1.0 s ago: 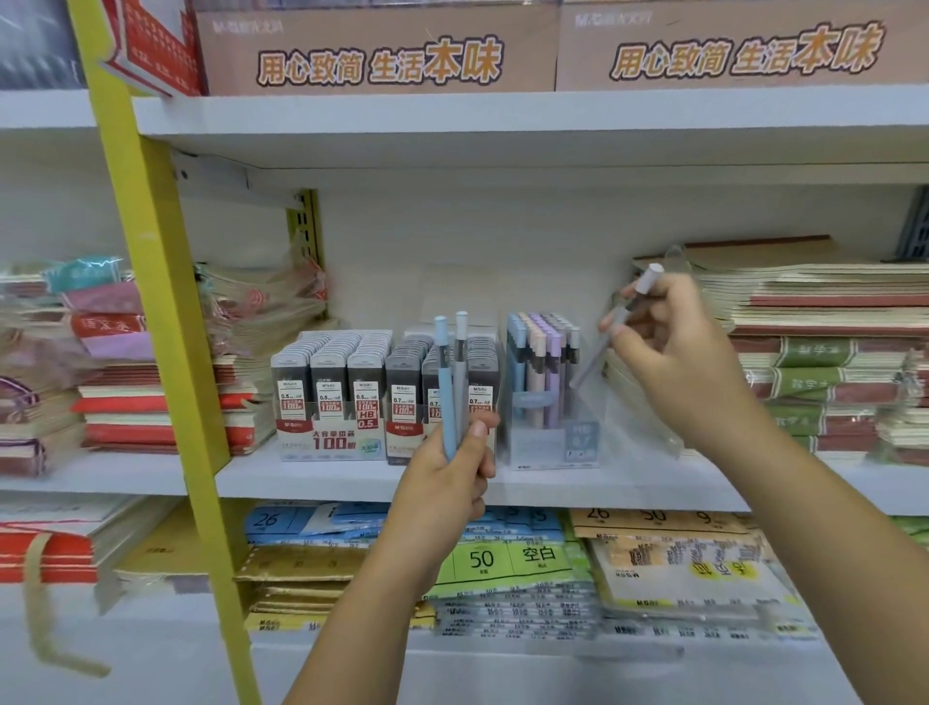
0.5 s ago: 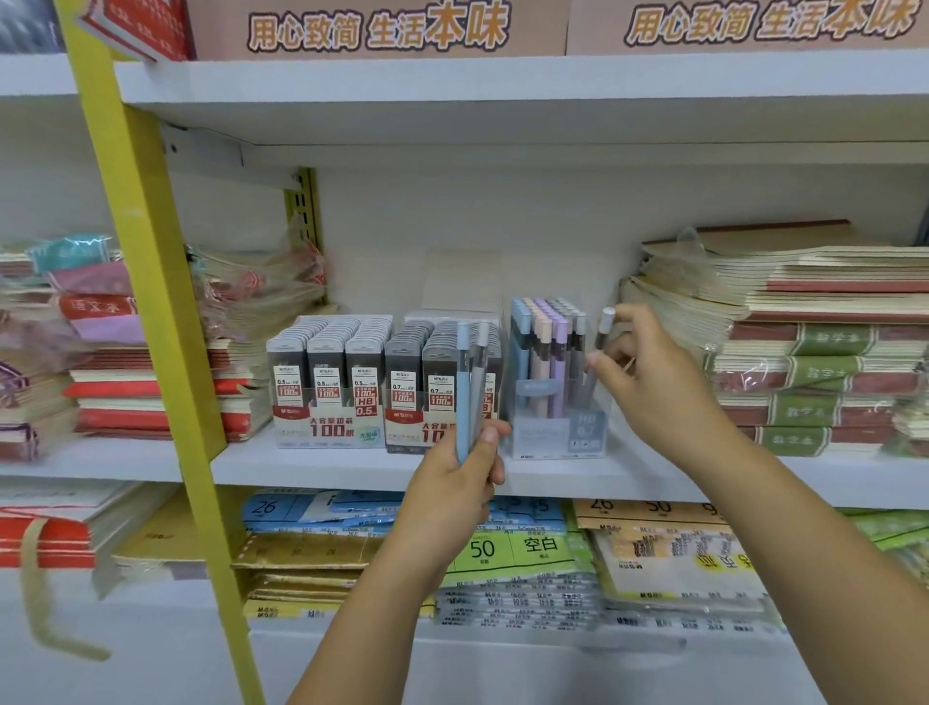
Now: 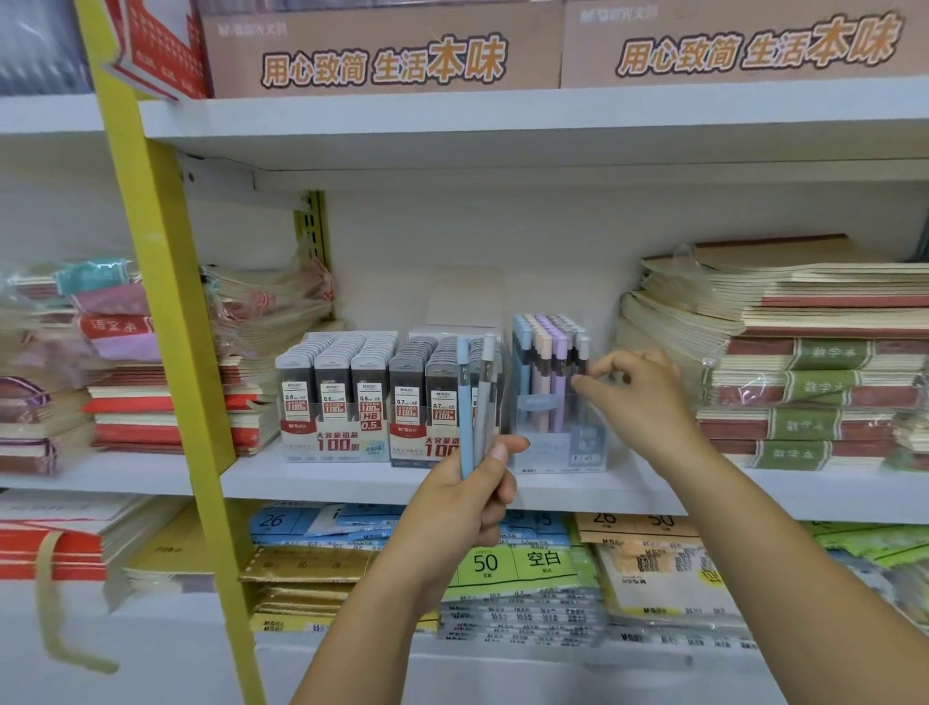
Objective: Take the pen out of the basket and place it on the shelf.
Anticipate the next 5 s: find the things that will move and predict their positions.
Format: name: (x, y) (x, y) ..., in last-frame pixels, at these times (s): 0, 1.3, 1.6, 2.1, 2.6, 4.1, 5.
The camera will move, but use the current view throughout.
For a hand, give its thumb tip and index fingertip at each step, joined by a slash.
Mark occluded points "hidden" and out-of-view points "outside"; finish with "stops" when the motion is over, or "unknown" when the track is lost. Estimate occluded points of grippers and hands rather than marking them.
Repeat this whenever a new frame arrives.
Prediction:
light grey pen with white cap: (485, 390) (586, 365) (578, 369) hidden hidden hidden hidden
grey pen: (495, 398) hidden (484, 395) (528, 399) (616, 345) hidden hidden
light blue pen: (464, 406) (462, 407) (471, 408) (488, 416) (493, 411) (534, 343) (521, 360)
left hand: (502, 443)/(527, 443) (479, 435)/(490, 455) (491, 439)/(504, 473) (509, 453)/(524, 478) (469, 427)/(484, 463) (515, 426)/(463, 340) (506, 432)/(467, 332)
right hand: (571, 374)/(580, 379) (584, 348)/(592, 317) (574, 363)/(573, 333) (538, 364)/(543, 328) (625, 312)/(629, 267) (536, 315)/(530, 290) (534, 363)/(539, 312)

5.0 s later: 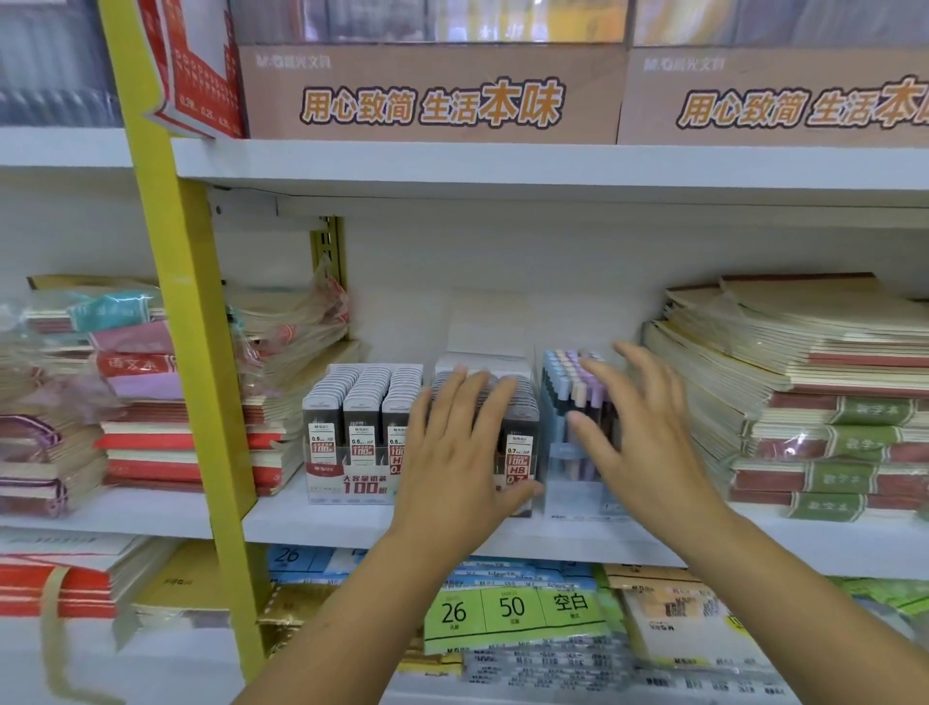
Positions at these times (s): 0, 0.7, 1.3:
left hand: (542, 482)/(503, 376) (504, 479)/(472, 375) (436, 416)/(405, 337)
right hand: (573, 412)/(578, 358) (563, 447)/(585, 363) (452, 414)/(460, 348)

